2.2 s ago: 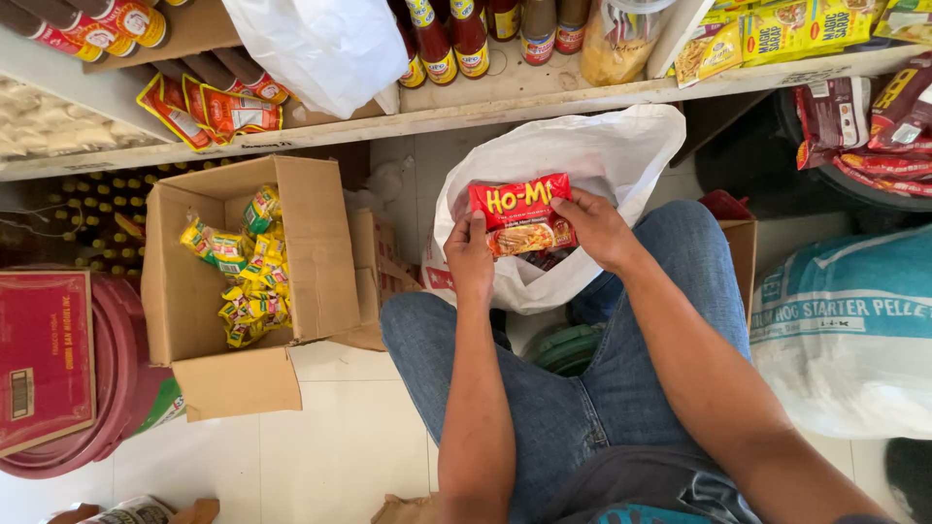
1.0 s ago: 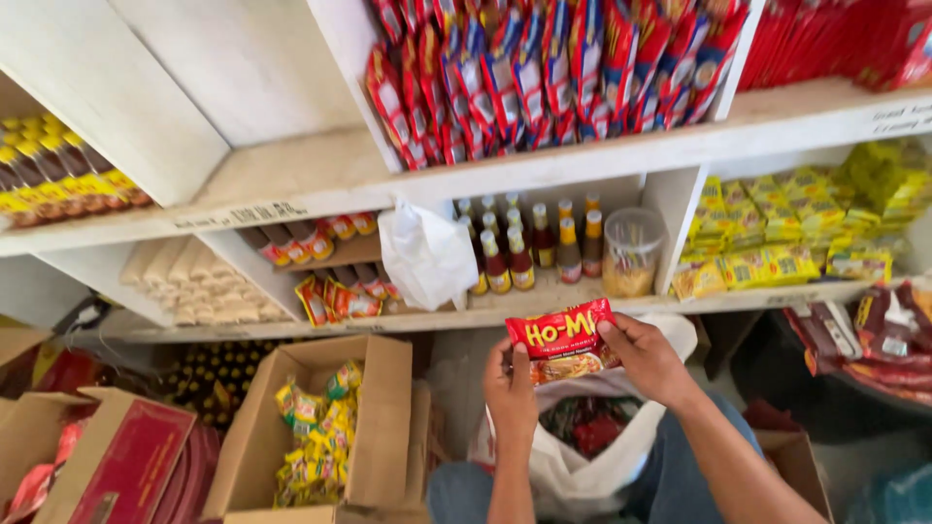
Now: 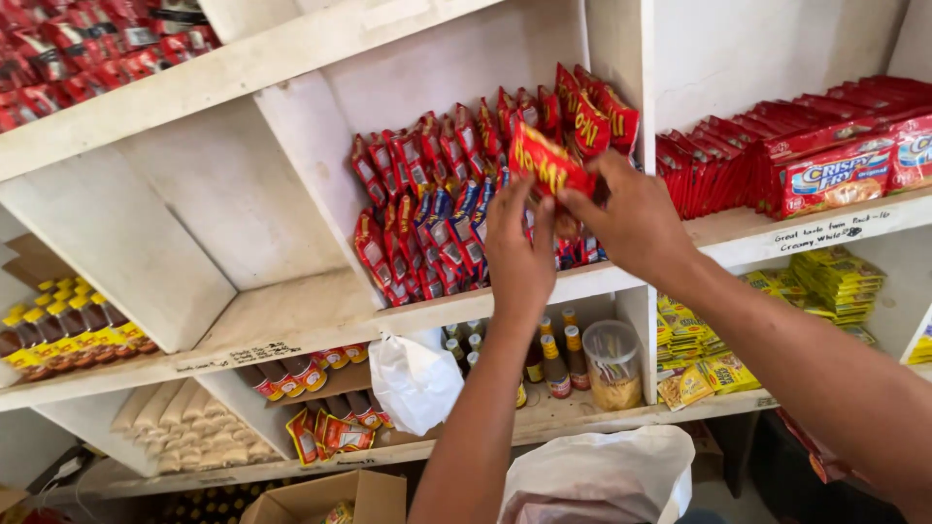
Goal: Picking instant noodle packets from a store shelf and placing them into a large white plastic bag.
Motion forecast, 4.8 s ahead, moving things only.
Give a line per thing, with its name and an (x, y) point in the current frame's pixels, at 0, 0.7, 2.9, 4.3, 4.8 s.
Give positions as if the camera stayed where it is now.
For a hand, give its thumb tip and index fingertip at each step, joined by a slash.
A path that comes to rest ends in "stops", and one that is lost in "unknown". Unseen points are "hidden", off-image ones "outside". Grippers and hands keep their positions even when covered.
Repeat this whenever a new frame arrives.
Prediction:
red Ho-Mi noodle packet: (550, 167) (557, 124) hidden hidden hidden
left hand: (547, 199)/(532, 175) (546, 155)/(543, 138) outside outside/(527, 523) outside
right hand: (564, 193)/(588, 180) (555, 152)/(567, 128) outside (580, 498)/(586, 518) (585, 491)/(589, 514)

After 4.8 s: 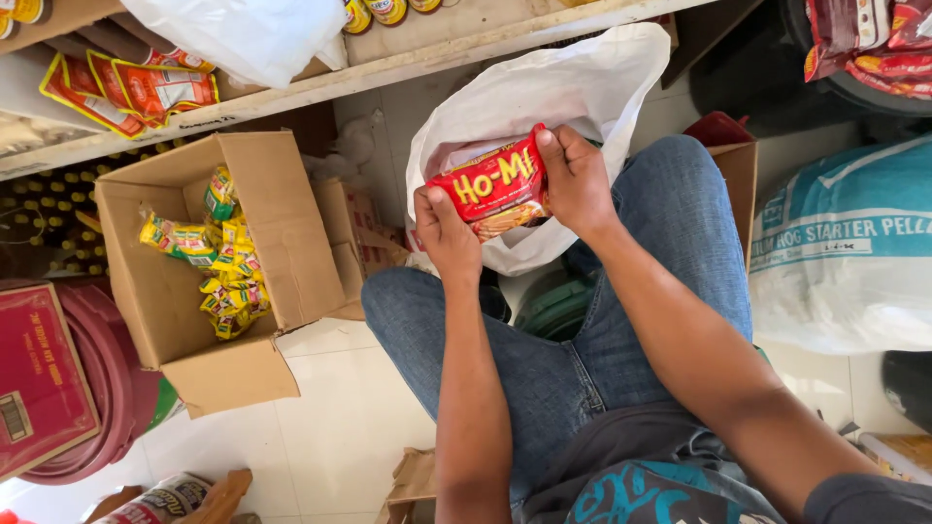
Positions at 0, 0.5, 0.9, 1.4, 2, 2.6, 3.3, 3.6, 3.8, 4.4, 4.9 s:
red Ho-Mi noodle packet: (494, 191) (487, 196) (497, 195) (496, 198) (499, 203) (494, 200) (491, 199) (492, 199) (492, 201) (507, 182) (514, 193)
left hand: (433, 195)/(451, 197) (423, 199)/(440, 195) (427, 196)/(441, 204) (431, 194)/(443, 206) (425, 206)/(443, 211) (430, 191)/(450, 200) (417, 199)/(446, 198) (418, 198)/(449, 200) (418, 200)/(448, 201) (478, 188)/(506, 186) (456, 188)/(488, 184)
right hand: (539, 134)/(539, 161) (530, 148)/(529, 156) (550, 138)/(548, 153) (544, 131)/(536, 147) (547, 132)/(533, 151) (526, 141)/(531, 167) (530, 133)/(533, 163) (528, 138)/(528, 166) (529, 136)/(530, 164) (511, 177)/(516, 169) (557, 136)/(559, 129)

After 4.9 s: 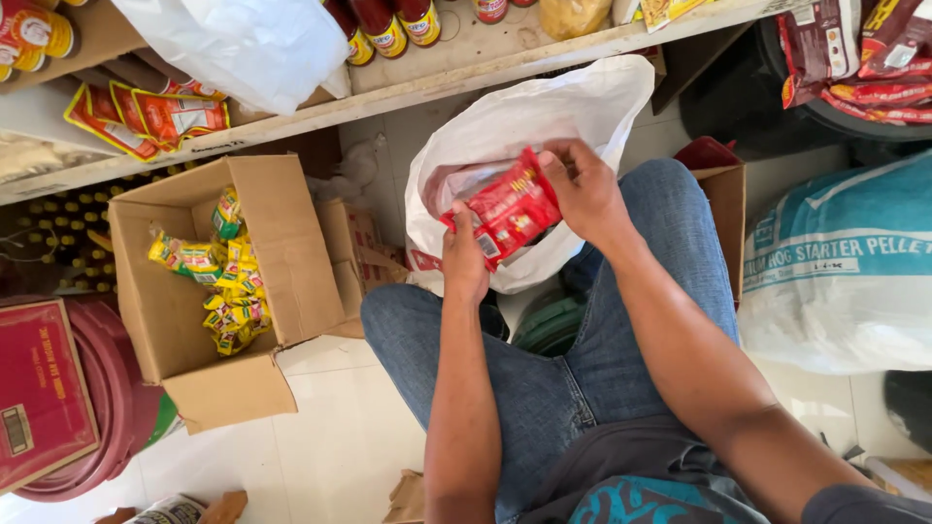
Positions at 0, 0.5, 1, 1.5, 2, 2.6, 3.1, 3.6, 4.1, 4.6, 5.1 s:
red Ho-Mi noodle packet: (507, 210) (497, 215) (495, 215) (476, 223) (508, 235) (487, 223) stops
left hand: (452, 205)/(483, 201) (434, 209)/(474, 226) (431, 210)/(469, 205) (499, 212)/(504, 199) (445, 214)/(461, 212) (434, 226)/(445, 228) (418, 224)/(437, 225) (426, 219)/(445, 228) stops
right hand: (546, 155)/(549, 149) (525, 163)/(532, 181) (524, 159)/(527, 182) (519, 172)/(474, 185) (554, 153)/(473, 195) (524, 178)/(516, 183) (525, 167)/(526, 189) (529, 167)/(531, 192) (530, 164)/(522, 188) stops

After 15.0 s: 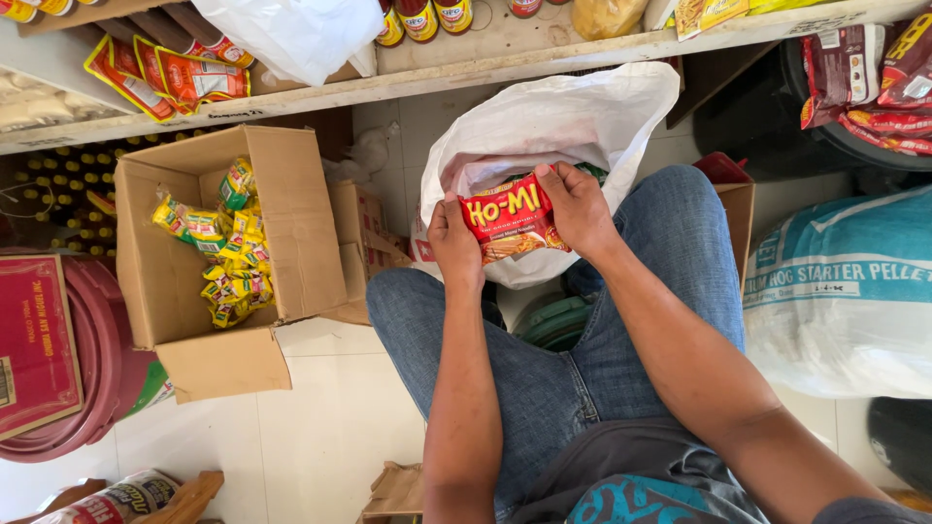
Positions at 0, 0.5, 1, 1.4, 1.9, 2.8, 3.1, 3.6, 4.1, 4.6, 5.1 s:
red Ho-Mi noodle packet: (511, 218) (511, 217) (513, 219) (519, 205) (529, 215) (531, 103) outside hidden hidden hidden hidden
left hand: (447, 195)/(468, 205) (446, 194)/(467, 208) (442, 202)/(460, 213) (492, 208)/(502, 198) (483, 204)/(512, 205) (525, 137)/(515, 116) outside unknown
right hand: (539, 167)/(535, 192) (542, 168)/(536, 189) (554, 168)/(548, 191) (533, 195)/(537, 198) (568, 158)/(565, 164) outside/(605, 8) outside unknown

